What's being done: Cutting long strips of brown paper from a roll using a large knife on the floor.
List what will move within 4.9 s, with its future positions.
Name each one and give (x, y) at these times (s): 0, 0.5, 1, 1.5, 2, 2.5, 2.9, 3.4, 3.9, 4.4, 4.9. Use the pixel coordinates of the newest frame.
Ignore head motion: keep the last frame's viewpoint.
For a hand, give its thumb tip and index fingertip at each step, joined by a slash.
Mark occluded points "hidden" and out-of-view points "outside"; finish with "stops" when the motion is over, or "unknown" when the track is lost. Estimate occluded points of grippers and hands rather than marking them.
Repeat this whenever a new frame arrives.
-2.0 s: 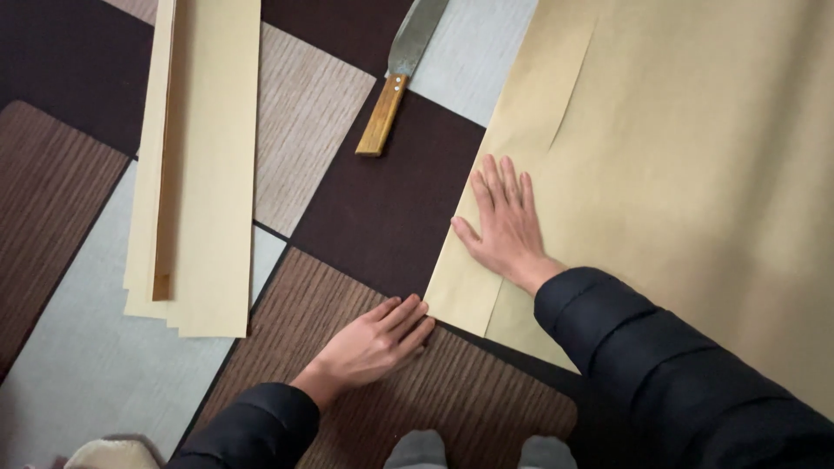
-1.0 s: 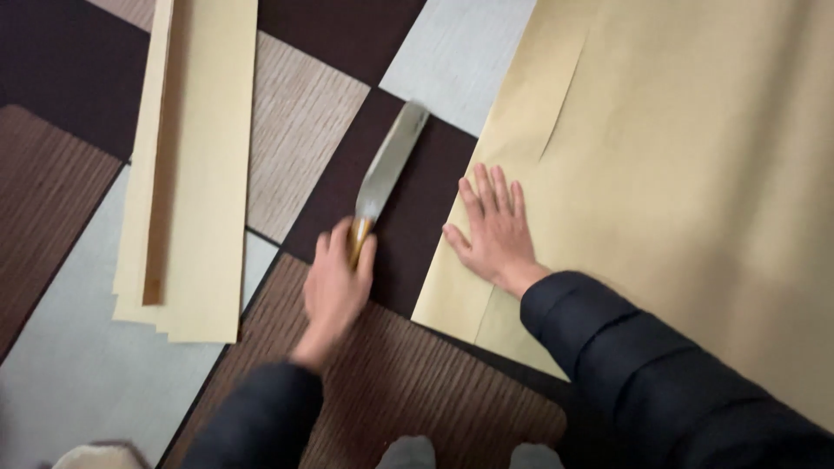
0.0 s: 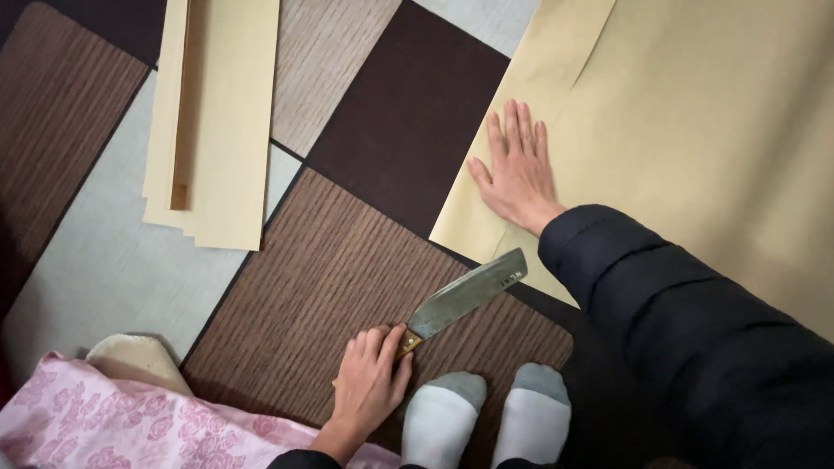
large knife with wooden handle: (433, 319) (434, 323) (420, 307) (421, 296) (415, 305) (414, 302) (412, 301) (412, 297) (412, 290) (418, 278) (426, 234)
left hand: (409, 357)/(400, 323) (415, 366)/(403, 334) (415, 353)/(397, 324) (418, 340)/(401, 311) (408, 356)/(391, 327) (409, 351)/(390, 324) (406, 351)/(388, 323) (405, 347)/(387, 318) (405, 339)/(387, 309) (409, 327)/(391, 298) (417, 275)/(401, 248)
right hand: (475, 161)/(496, 111) (472, 165)/(496, 113) (473, 169)/(496, 116) (475, 170)/(497, 117) (475, 173)/(498, 120) (474, 174)/(497, 118) (474, 173)/(498, 118) (473, 180)/(498, 123) (473, 182)/(497, 126) (470, 188)/(496, 130) (465, 190)/(495, 130)

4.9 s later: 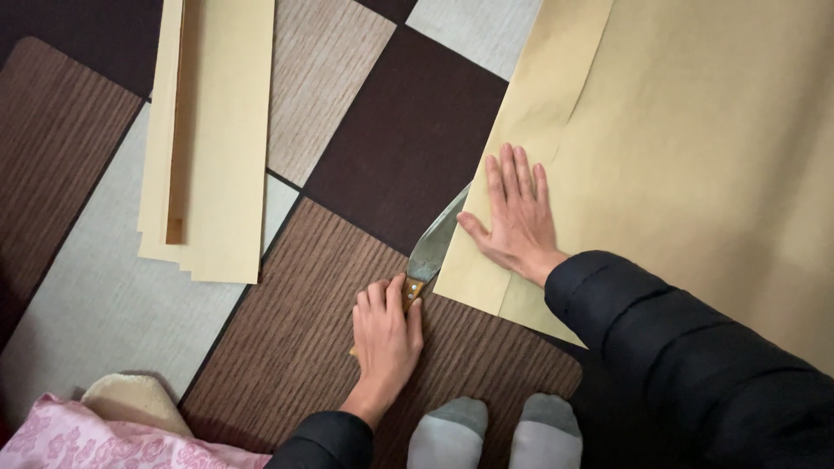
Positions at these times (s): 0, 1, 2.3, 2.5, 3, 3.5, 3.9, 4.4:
large knife with wooden handle: (426, 261) (432, 254) (435, 250) (442, 233) (449, 206) (463, 148) (461, 156) (461, 156)
left hand: (416, 301)/(401, 274) (438, 307)/(412, 264) (423, 302)/(406, 276) (429, 284)/(411, 261) (436, 258)/(417, 233) (450, 202)/(431, 176) (503, 237)/(504, 199) (498, 244)/(502, 205)
right hand: (464, 215)/(494, 156) (511, 116)/(533, 58) (516, 113)/(535, 60) (514, 114)/(538, 59) (511, 114)/(539, 56) (504, 112)/(532, 55) (516, 112)/(532, 64) (550, 22)/outside

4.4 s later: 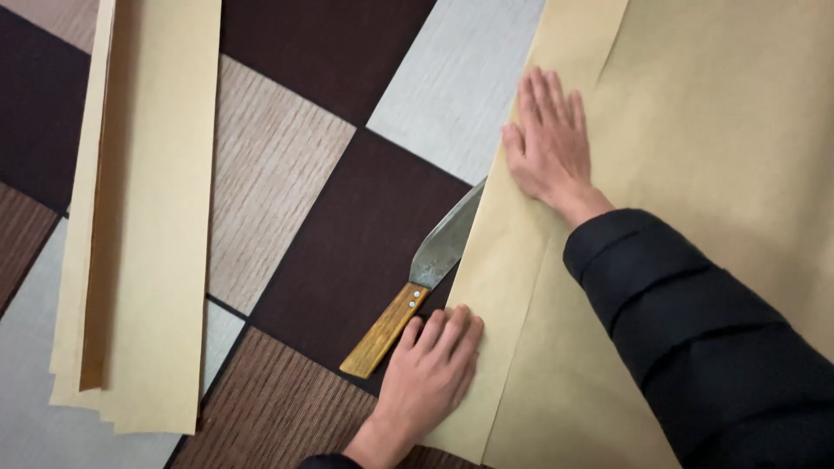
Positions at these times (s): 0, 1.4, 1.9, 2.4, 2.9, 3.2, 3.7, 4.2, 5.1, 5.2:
large knife with wooden handle: (429, 266) (455, 211) (463, 193) (476, 156) (488, 111) (493, 86) (507, 40) (522, 14) (421, 145) (426, 168)
left hand: (474, 356)/(476, 314) (443, 256)/(426, 229) (454, 244)/(433, 215) (466, 208)/(444, 183) (480, 167)/(457, 146) (484, 144)/(461, 124) (492, 101)/(469, 85) (501, 75)/(481, 58) (414, 196)/(387, 172) (416, 240)/(389, 204)
right hand: (511, 127)/(529, 76) (519, 126)/(547, 74) (516, 124)/(545, 73) (513, 123)/(547, 67) (509, 124)/(545, 66) (506, 126)/(542, 68) (503, 129)/(538, 69) (504, 137)/(538, 79) (531, 146)/(535, 131) (537, 154)/(538, 133)

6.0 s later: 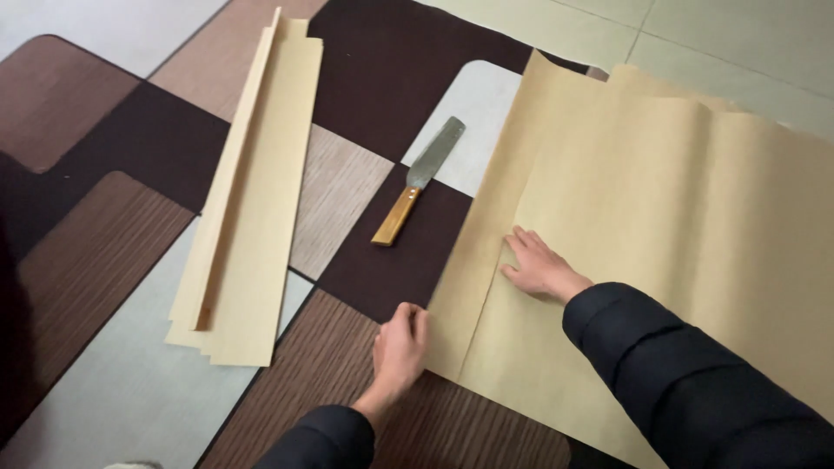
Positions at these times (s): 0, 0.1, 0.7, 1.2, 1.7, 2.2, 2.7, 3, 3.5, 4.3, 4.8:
long brown paper strip: (485, 221) (485, 212) (488, 204) (470, 187) (375, 162) (320, 191) (292, 177) (291, 164) (286, 173) (275, 153) (275, 153)
large brown paper sheet: (658, 248) (658, 248) (658, 248) (658, 248) (658, 248) (658, 248) (658, 248) (658, 248) (658, 248) (647, 226) (648, 226)
left hand: (423, 318)/(419, 321) (445, 336)/(425, 325) (426, 324)/(417, 324) (380, 276)/(383, 275) (312, 280)/(314, 275) (273, 322)/(281, 321) (271, 321)/(274, 317) (240, 294)/(239, 296) (252, 281)/(218, 265) (429, 288)/(433, 259) (468, 298)/(470, 261)
right hand: (507, 267)/(508, 237) (508, 272)/(509, 234) (496, 282)/(509, 237) (497, 238)/(504, 214) (386, 180)/(395, 164) (345, 219)/(346, 204) (321, 224)/(335, 210) (332, 226)/(346, 216) (417, 212)/(421, 199) (490, 298)/(504, 249) (467, 254)/(478, 263)

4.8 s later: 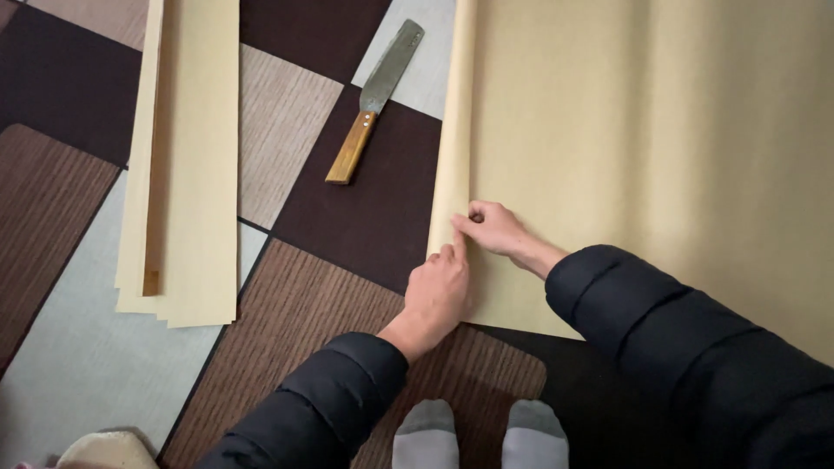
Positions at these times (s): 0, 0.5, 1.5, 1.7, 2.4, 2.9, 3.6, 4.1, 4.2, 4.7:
large brown paper sheet: (645, 163) (621, 161) (613, 175) (613, 177) (611, 179) (608, 169) (581, 153) (579, 158) (582, 160) (584, 166)
left hand: (454, 277)/(453, 234) (436, 272)/(445, 226) (433, 273)/(444, 228) (433, 275)/(445, 230) (435, 276)/(445, 232) (428, 282)/(436, 242) (428, 289)/(438, 249) (421, 293)/(433, 255) (419, 295)/(431, 256) (416, 248)/(441, 222)
right hand: (450, 223)/(463, 230) (470, 214)/(478, 221) (478, 244)/(495, 254) (479, 246)/(496, 255) (480, 246)/(496, 257) (474, 250)/(497, 248) (444, 223)/(432, 200) (442, 256)/(424, 229) (449, 235)/(430, 208) (447, 212)/(432, 181)

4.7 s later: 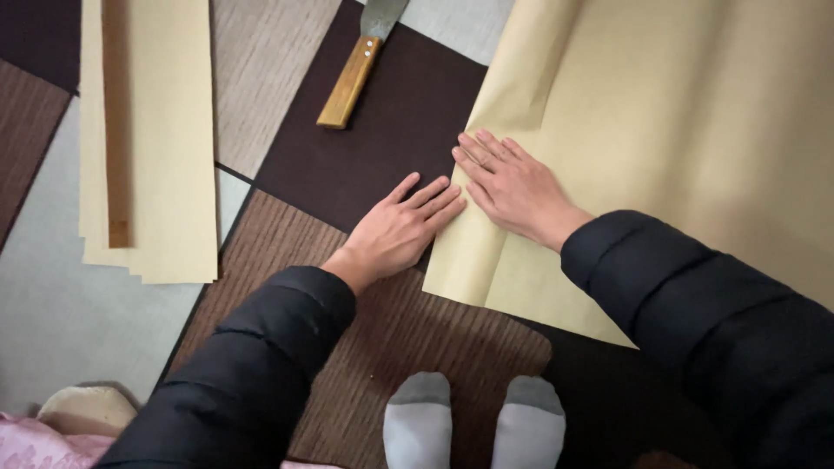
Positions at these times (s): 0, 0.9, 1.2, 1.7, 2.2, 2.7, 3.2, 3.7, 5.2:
large brown paper sheet: (658, 150) (659, 146) (655, 134) (657, 135) (665, 107) (673, 108) (667, 82) (660, 50) (653, 34)
left hand: (434, 226)/(463, 197) (435, 267)/(446, 224) (435, 268)/(447, 223) (434, 265)/(448, 220) (435, 267)/(445, 224) (471, 152)/(480, 104) (474, 152)/(482, 106) (474, 147)/(481, 102) (477, 145)/(485, 101)
right hand: (470, 186)/(454, 149) (454, 214)/(438, 179) (469, 138)/(454, 108) (454, 213)/(438, 176) (482, 63)/(478, 24) (483, 79)/(476, 39) outside outside outside

